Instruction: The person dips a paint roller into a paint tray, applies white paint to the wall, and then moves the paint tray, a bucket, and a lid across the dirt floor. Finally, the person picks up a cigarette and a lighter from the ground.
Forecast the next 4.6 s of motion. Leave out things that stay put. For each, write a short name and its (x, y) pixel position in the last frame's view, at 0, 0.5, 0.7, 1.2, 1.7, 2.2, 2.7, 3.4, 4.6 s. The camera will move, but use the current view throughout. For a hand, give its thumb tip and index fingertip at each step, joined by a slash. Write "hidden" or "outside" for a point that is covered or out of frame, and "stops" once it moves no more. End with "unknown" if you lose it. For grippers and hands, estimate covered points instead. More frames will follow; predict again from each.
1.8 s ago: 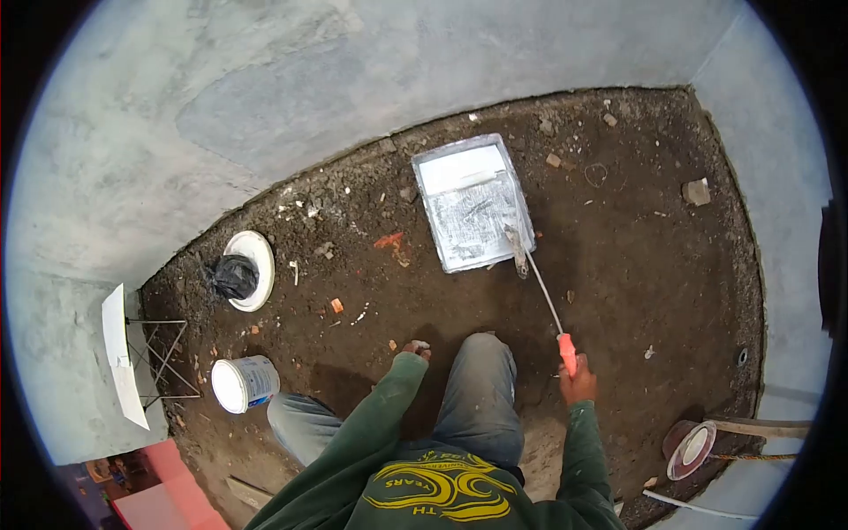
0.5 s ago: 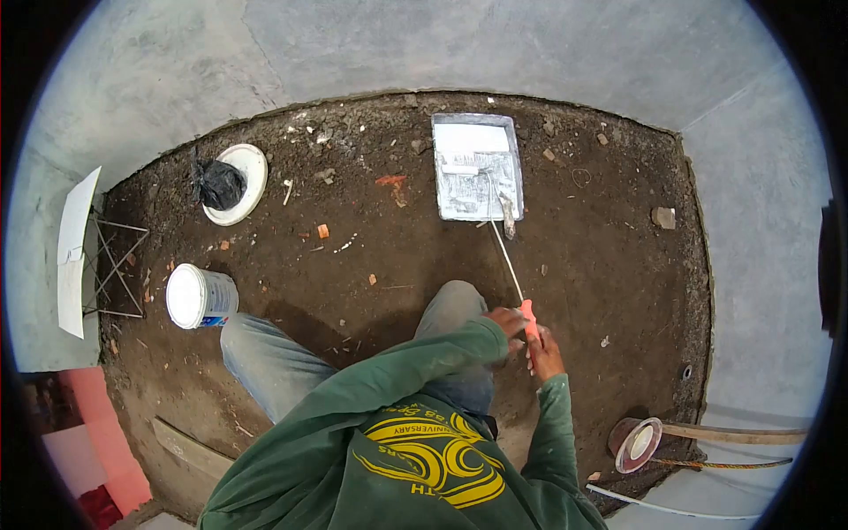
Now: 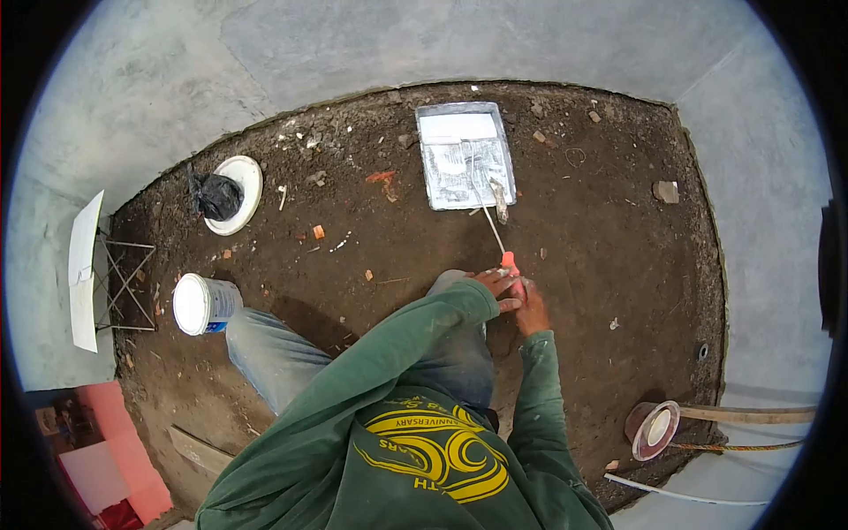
paint roller with orange handle: (490, 219) (491, 244) (480, 216) (495, 281) (482, 229) (482, 265) (426, 104) outside outside
left hand: (517, 310)/(513, 277) (516, 340)/(515, 312) (509, 284)/(502, 269) (516, 381)/(520, 349) (508, 306)/(502, 283) (507, 345)/(508, 322) (468, 250)/(465, 220) (437, 14)/outside (467, 11)/outside
right hand: (517, 290)/(522, 279) (520, 318)/(519, 318) (504, 279)/(503, 281) (529, 356)/(526, 358) (509, 290)/(509, 298) (510, 339)/(502, 352) (466, 229)/(459, 227) outside/(439, 7) outside/(442, 0)

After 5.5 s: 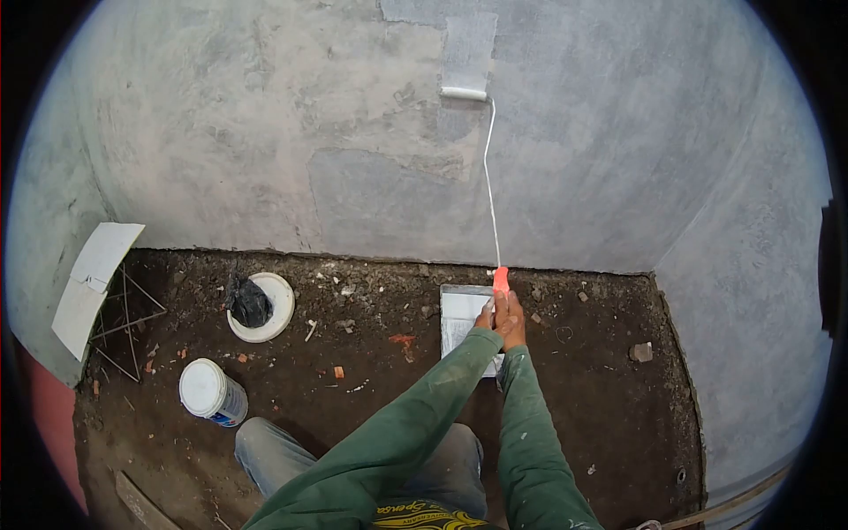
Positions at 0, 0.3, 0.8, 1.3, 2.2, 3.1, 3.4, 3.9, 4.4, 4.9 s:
paint roller with orange handle: (490, 196) (481, 236) (503, 193) (532, 114) (513, 101) (480, 208) (472, 243) (467, 281) (526, 142) (530, 130)
left hand: (513, 319)/(490, 295) (505, 348)/(484, 328) (525, 331)/(501, 297) (555, 251)/(525, 219) (548, 236)/(511, 203) (499, 329)/(480, 309) (493, 351)/(475, 331) (488, 377)/(471, 359) (549, 289)/(518, 249) (553, 264)/(524, 234)
right hand: (501, 294)/(502, 295) (492, 327)/(495, 326) (513, 296)/(509, 306) (543, 211)/(537, 226) (531, 196)/(527, 216) (490, 305)/(490, 310) (483, 330)/(483, 335) (478, 357)/(480, 362) (535, 245)/(530, 257) (544, 226)/(538, 241)

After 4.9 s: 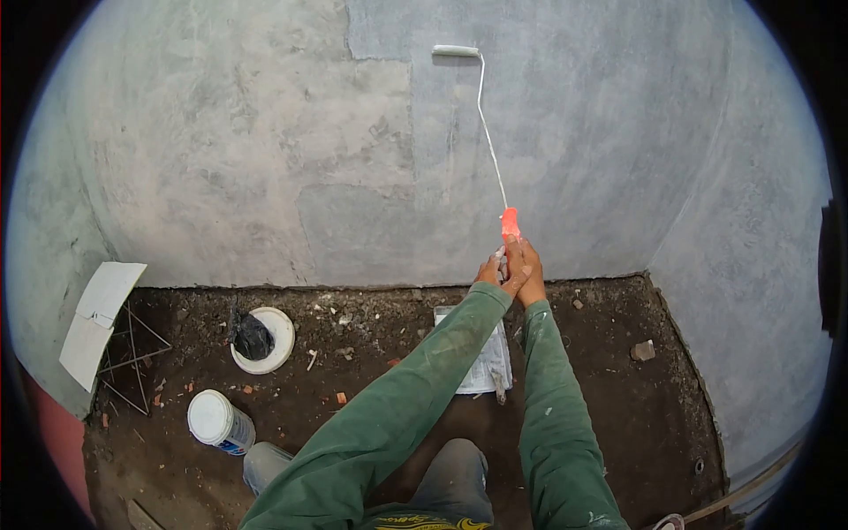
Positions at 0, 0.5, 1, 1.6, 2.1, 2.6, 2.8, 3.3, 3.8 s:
paint roller with orange handle: (492, 150) (484, 207) (479, 254) (478, 292) (527, 135) (512, 215) (515, 191) (511, 175) (495, 262)
left hand: (527, 273)/(498, 249) (511, 327)/(492, 302) (505, 362)/(487, 344) (502, 393)/(486, 373) (558, 277)/(535, 240) (541, 347)/(525, 314) (541, 341)/(524, 304) (540, 313)/(520, 286) (521, 377)/(504, 357)
right hand: (513, 238)/(511, 253) (501, 297)/(500, 306) (496, 337)/(496, 343) (494, 366)/(494, 373) (548, 222)/(543, 238) (532, 299)/(529, 310) (536, 287)/(529, 299) (531, 259)/(528, 274) (512, 339)/(512, 346)

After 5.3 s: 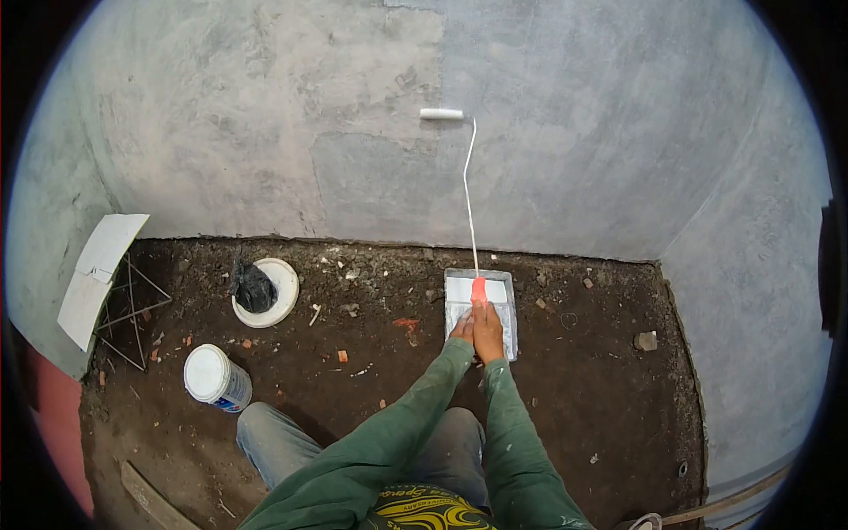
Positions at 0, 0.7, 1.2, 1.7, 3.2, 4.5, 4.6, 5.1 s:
paint roller with orange handle: (470, 215) (493, 207) (550, 120) (519, 199) (567, 159) (519, 343) (519, 365) (499, 398)
left hand: (470, 317)/(470, 306) (496, 329)/(490, 307) (554, 235)/(546, 211) (523, 312)/(518, 290) (571, 271)/(561, 247) (469, 380)/(473, 374) (440, 377)/(440, 368) (381, 400)/(379, 391)
right hand: (479, 303)/(479, 309) (500, 305)/(496, 311) (564, 207)/(552, 219) (532, 287)/(526, 295) (582, 243)/(571, 255) (534, 416)/(532, 428) (537, 432)/(540, 441) (515, 453)/(526, 451)

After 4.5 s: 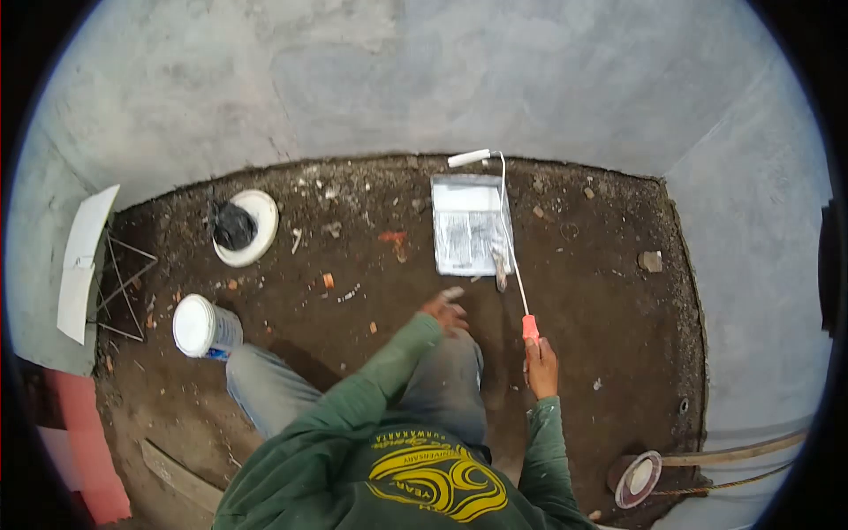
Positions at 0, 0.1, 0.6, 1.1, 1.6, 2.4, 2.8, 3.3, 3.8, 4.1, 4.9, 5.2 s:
paint roller with orange handle: (513, 254) (515, 280) (493, 318) (496, 317) (494, 272) (496, 301) (494, 303) (493, 316) (499, 312) (499, 322) (496, 329) (488, 291)
left hand: (458, 299)/(463, 291) (426, 296)/(427, 285) (368, 325)/(365, 315) (361, 331)/(356, 319) (480, 327)/(479, 304) (520, 360)/(514, 337) (517, 364)/(514, 341) (516, 381)/(513, 359) (520, 382)/(522, 358) (520, 388)/(521, 365) (515, 391)/(513, 378) (510, 338)/(509, 330)
right hand: (532, 340)/(530, 354) (536, 358)/(539, 369) (513, 381)/(525, 380) (512, 374)/(520, 382) (514, 320)/(518, 332) (511, 353)/(514, 351) (513, 357)/(515, 358) (510, 375)/(513, 372) (524, 377)/(521, 382) (523, 379)/(525, 383) (517, 388)/(512, 398) (509, 348)/(507, 355)

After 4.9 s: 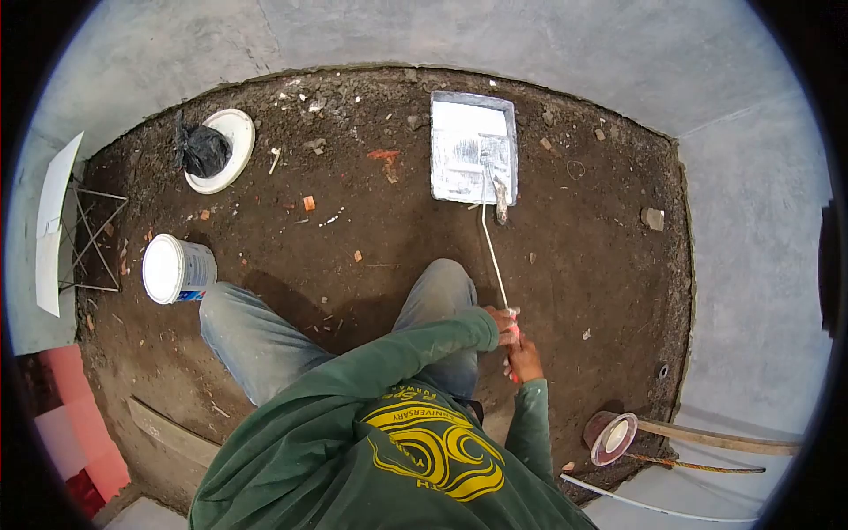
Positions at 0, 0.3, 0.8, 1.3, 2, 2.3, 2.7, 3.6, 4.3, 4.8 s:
paint roller with orange handle: (497, 269) (491, 225) (484, 258) (496, 252) (496, 238) (487, 282) (485, 220) (488, 255) (478, 253) outside
left hand: (513, 342)/(511, 325) (512, 280)/(510, 270) (503, 329)/(502, 315) (516, 324)/(518, 307) (514, 309)/(515, 288) (505, 350)/(510, 329) (504, 283)/(502, 265) (504, 331)/(501, 311) (499, 326)/(499, 305) (483, 72)/(466, 46)
right hand: (515, 337)/(507, 347) (508, 290)/(505, 297) (505, 328)/(500, 339) (514, 325)/(508, 335) (512, 307)/(507, 319) (507, 352)/(505, 364) (503, 284)/(502, 289) (503, 324)/(500, 327) (489, 328)/(478, 339) (499, 66)/(481, 65)

